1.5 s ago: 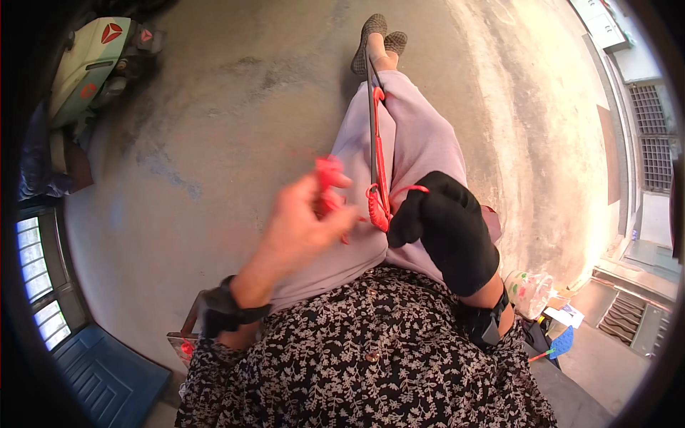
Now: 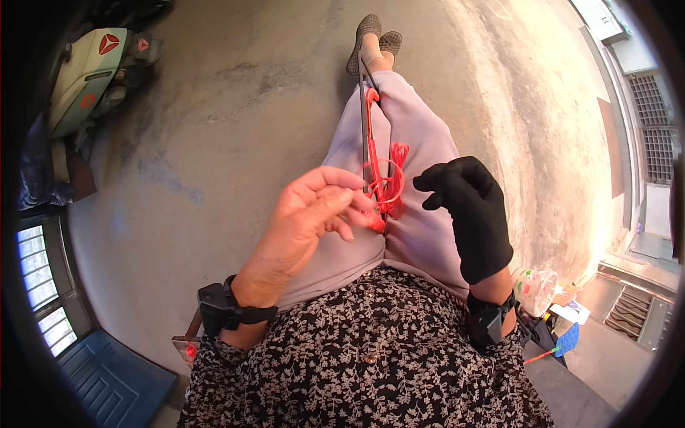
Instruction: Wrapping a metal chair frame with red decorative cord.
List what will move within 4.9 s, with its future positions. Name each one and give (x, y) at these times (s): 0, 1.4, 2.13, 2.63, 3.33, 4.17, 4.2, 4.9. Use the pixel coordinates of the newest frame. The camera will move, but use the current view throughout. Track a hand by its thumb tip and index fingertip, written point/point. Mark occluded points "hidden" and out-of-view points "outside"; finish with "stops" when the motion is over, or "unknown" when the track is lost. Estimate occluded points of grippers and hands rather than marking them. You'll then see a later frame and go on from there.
red cord bundle: (396, 180) (382, 169) (372, 167) (338, 174) (319, 193) (493, 265) (485, 244) (401, 237)
left hand: (346, 188)/(361, 186) (357, 178)/(358, 174) (374, 188)/(364, 171) (346, 179)/(339, 178) (354, 181)/(351, 148) (291, 145)/(350, 149) (280, 153)/(333, 155) (314, 244)/(319, 255)
right hand: (440, 183)/(435, 180) (399, 177)/(402, 176) (381, 188)/(378, 174) (390, 178)/(393, 165) (355, 237)/(354, 183) (504, 193)/(469, 202) (496, 189)/(464, 202) (406, 194)/(396, 197)

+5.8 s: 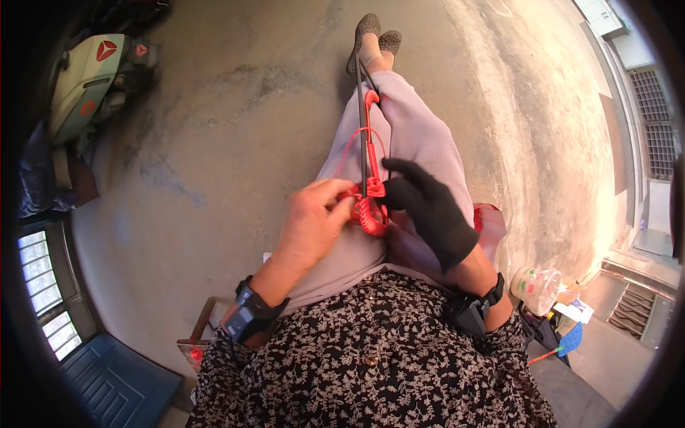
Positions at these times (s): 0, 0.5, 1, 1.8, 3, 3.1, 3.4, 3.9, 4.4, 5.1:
red cord bundle: (369, 193) (83, 202) (225, 173) (357, 197) (374, 223) (376, 223) (423, 175) (328, 179) (177, 180) (295, 169)
left hand: (350, 197)/(345, 183) (51, 212)/(58, 206) (235, 178)/(245, 166) (344, 211)/(344, 197) (275, 284)/(281, 290) (271, 286)/(278, 294) (311, 183)/(327, 161) (320, 181)/(326, 172) (163, 167)/(183, 153) (304, 182)/(301, 163)
right hand: (396, 183)/(389, 165) (341, 185)/(342, 176) (413, 202)/(401, 207) (375, 198)/(373, 198) (359, 237)/(369, 224) (365, 232)/(373, 217) (427, 172)/(425, 164) (399, 179)/(404, 153) (392, 185)/(380, 194) (445, 158)/(445, 139)

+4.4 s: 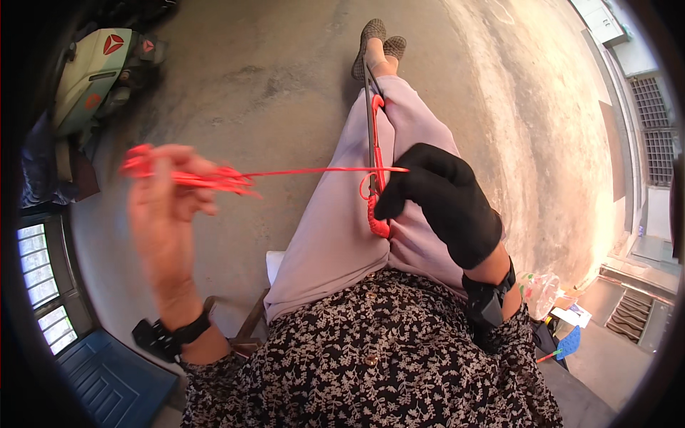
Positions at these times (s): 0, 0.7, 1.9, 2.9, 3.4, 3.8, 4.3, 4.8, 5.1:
red cord bundle: (187, 174) (301, 169) (420, 200) (421, 191) (350, 192) (255, 192) (171, 235) (350, 201) (358, 202)
left hand: (172, 161)/(192, 148) (309, 181)/(305, 163) (349, 159)/(392, 160) (325, 186)/(345, 170) (335, 187)/(339, 178) (222, 179)/(241, 167) (127, 241)/(139, 230) (365, 213)/(359, 187) (359, 217)/(351, 197)
right hand: (397, 184)/(386, 193) (447, 160)/(446, 141) (452, 246)/(465, 229) (434, 169)/(424, 163) (396, 216)/(395, 176) outside (339, 204)/(327, 143) (419, 186)/(402, 183) (435, 191)/(423, 177)

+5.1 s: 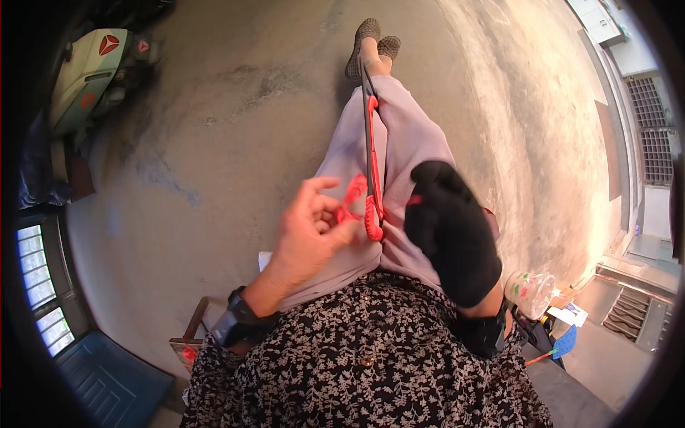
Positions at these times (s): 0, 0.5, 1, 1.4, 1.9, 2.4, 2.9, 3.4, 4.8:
red cord bundle: (350, 201) (369, 200) (443, 225) (383, 238) (462, 183) (319, 179) (95, 193) (350, 190) (570, 272)
left hand: (351, 216)/(344, 197) (344, 189)/(348, 182) (301, 166)/(346, 169) (324, 225)/(331, 231) (316, 179)/(336, 163) (313, 177)/(320, 171) (84, 175)/(103, 155) (357, 212)/(349, 182) (275, 186)/(303, 203)
right hand: (427, 190)/(415, 176) (385, 209)/(385, 200) (458, 199)/(438, 184) (380, 211)/(373, 207) (463, 160)/(455, 157) (398, 179)/(404, 152) (384, 170)/(377, 178) (411, 189)/(408, 177) (480, 240)/(456, 196)

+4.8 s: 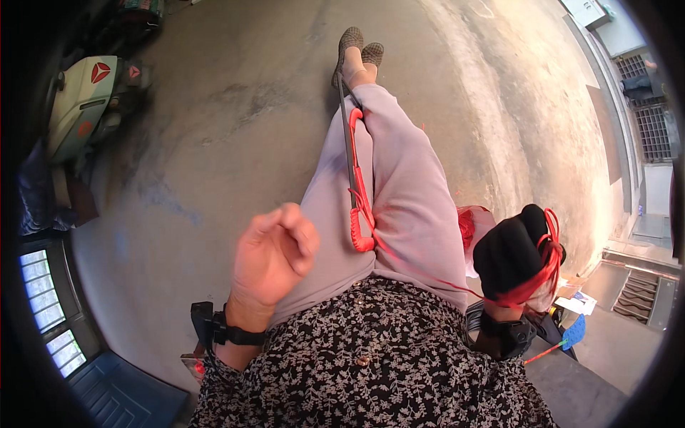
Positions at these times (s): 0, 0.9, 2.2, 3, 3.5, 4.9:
red cord bundle: (541, 267) (557, 307) (355, 248) (433, 198) (337, 216) (333, 213)
left hand: (267, 209)/(292, 222) (310, 163)/(366, 169) (342, 213)/(352, 223) (282, 214)/(302, 209) (329, 213)/(331, 207) (315, 214)/(319, 197)
right hand: (447, 244)/(423, 205) (526, 230)/(514, 213) (346, 259)/(354, 246) (442, 174)/(440, 169) (372, 205)/(373, 184) (360, 221)/(362, 215)

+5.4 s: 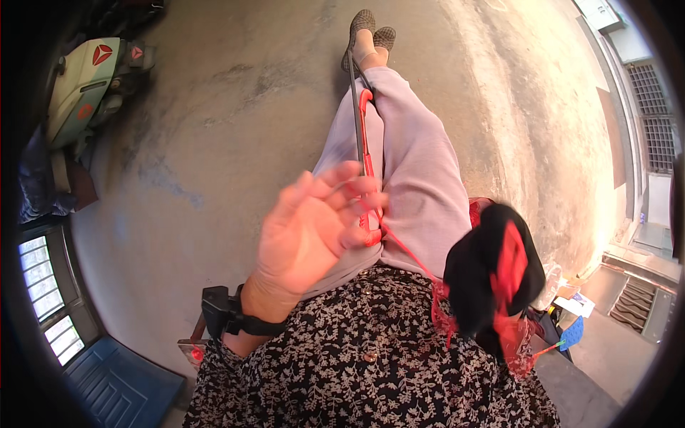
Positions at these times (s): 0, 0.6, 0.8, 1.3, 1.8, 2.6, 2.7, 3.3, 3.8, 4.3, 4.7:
red cord bundle: (505, 284) (450, 206) (447, 180) (331, 195) (68, 230) (309, 175) (346, 195) (428, 247) (375, 224) (365, 184) (239, 222)
left hand: (292, 179)/(344, 174) (299, 246)/(310, 260) (303, 192)/(323, 179) (320, 188)/(319, 178) (52, 212)/(68, 188) (311, 200)/(308, 190) (333, 210)/(333, 199) (254, 181)/(312, 166) (243, 295)/(255, 303) (348, 204)/(353, 198) (203, 209)/(227, 190)
right hand: (468, 244)/(448, 233) (467, 160)/(441, 157) (452, 156)/(442, 154) (383, 192)/(386, 164) (373, 184)/(361, 190) (391, 190)/(388, 188) (366, 201)/(365, 199) (419, 225)/(406, 229) (376, 211)/(374, 220) (370, 192)/(365, 183) (354, 176)/(369, 137)

